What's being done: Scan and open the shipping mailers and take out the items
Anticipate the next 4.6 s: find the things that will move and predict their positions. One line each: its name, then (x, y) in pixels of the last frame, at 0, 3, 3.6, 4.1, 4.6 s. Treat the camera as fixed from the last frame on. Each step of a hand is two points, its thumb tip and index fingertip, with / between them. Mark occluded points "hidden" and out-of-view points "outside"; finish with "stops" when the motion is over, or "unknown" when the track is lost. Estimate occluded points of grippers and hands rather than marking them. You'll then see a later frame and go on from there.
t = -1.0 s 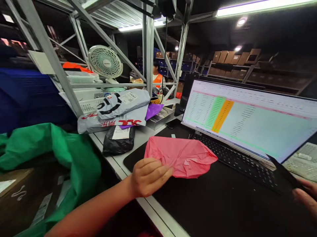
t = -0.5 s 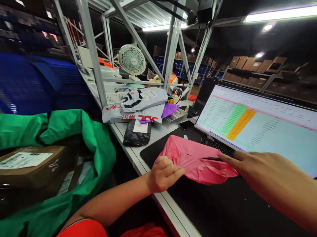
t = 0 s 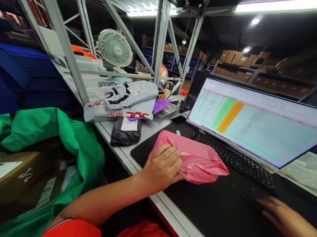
pink plastic mailer: (193, 158) (185, 159) (186, 165) (182, 153) (187, 169)
taped brown cardboard box: hidden (189, 140) (188, 148) (190, 138) (191, 163)
left hand: (188, 173)/(181, 165) (173, 130)/(180, 123) (170, 144)/(176, 126) (170, 141)/(175, 134) (184, 142)/(187, 140)
right hand: (259, 203)/(251, 197) (207, 163)/(210, 167) (202, 177)/(209, 181) unknown

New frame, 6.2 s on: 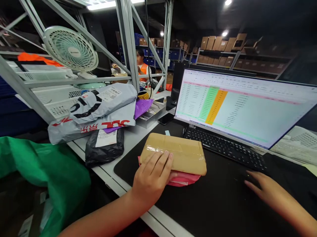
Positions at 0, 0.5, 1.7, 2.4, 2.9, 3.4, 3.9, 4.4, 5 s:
black utility knife: (251, 177) (258, 177) (175, 143) (166, 136) (187, 161) (218, 196) hidden hidden hidden
left hand: (176, 171)/(174, 157) (177, 165)/(169, 157) (176, 166)/(165, 161) (179, 154)/(165, 156) (180, 161)/(167, 154) (184, 168)/(172, 149) (180, 170)/(169, 159) (182, 158)/(167, 148) (175, 179)/(168, 166)
right hand: (243, 181)/(244, 176) (264, 181)/(262, 180) (192, 144)/(181, 143) (182, 135)/(170, 132) unknown

